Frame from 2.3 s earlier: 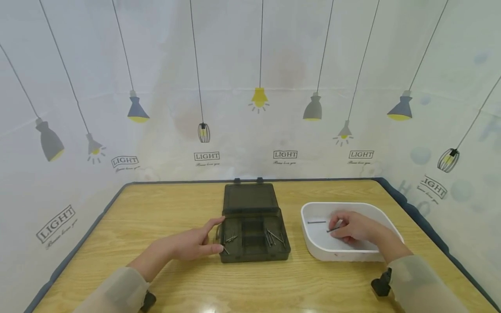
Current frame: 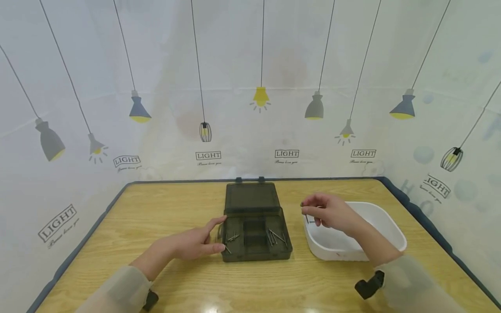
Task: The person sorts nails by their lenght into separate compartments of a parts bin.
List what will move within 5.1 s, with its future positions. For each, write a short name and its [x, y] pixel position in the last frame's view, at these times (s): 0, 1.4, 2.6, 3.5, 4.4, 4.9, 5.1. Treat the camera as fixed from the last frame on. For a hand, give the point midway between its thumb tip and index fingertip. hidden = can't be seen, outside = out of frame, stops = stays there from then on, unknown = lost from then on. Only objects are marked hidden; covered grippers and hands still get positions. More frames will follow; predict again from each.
long metal nail: [305, 214] [270, 236] hidden hidden hidden hidden hidden
long metal nail: [313, 222] [313, 222] [313, 222] [322, 227] [321, 229] [317, 218] [314, 217]
right hand: [300, 207] [282, 214] [314, 224] [316, 228] [317, 228] [311, 215] [306, 209]

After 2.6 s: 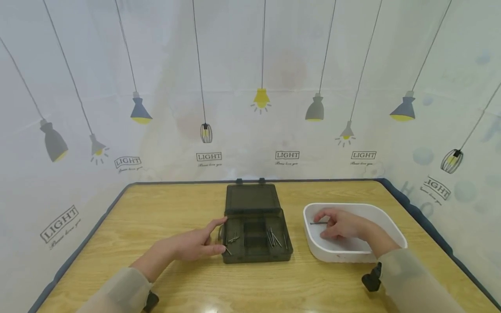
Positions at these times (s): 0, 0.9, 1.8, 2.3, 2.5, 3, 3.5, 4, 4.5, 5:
white plastic tray: [355, 232] [355, 232] [355, 232] [355, 232] [355, 232] [355, 232] [355, 232] [359, 232] [365, 232] [365, 231]
long metal nail: [319, 223] [322, 228] [321, 230] [318, 220] [315, 219] [286, 221] [282, 225] [274, 243] hidden hidden
left hand: [228, 228] [228, 228] [228, 228] [228, 228] [228, 228] [228, 228] [228, 228] [229, 228] [229, 228] [225, 203]
right hand: [314, 225] [316, 229] [317, 229] [312, 216] [307, 210] [286, 211] [281, 216] [284, 215] [287, 213] [280, 193]

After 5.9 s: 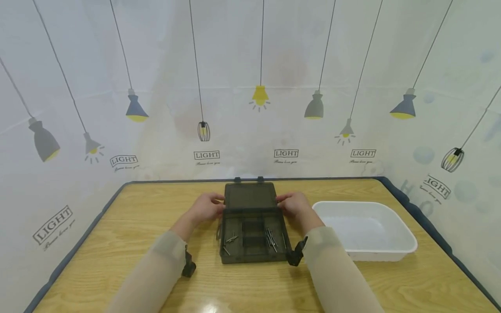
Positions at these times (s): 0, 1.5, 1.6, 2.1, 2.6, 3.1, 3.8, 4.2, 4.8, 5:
dark plastic parts box with hinged lid: [253, 223] [253, 219] [252, 219] [253, 224] [254, 233] stops
left hand: [227, 201] [226, 188] [226, 187] [225, 195] [224, 213] [224, 227] [228, 240] [228, 241] [240, 239] [247, 244]
right hand: [275, 202] [277, 186] [278, 185] [280, 193] [285, 212] [286, 226] [283, 240] [283, 243] [267, 239] [263, 246]

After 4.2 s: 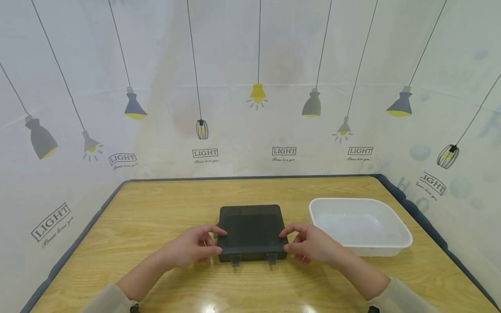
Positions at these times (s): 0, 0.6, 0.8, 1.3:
left hand: [226, 238] [239, 236] [245, 241] [246, 242]
right hand: [281, 239] [265, 235] [261, 242] [261, 243]

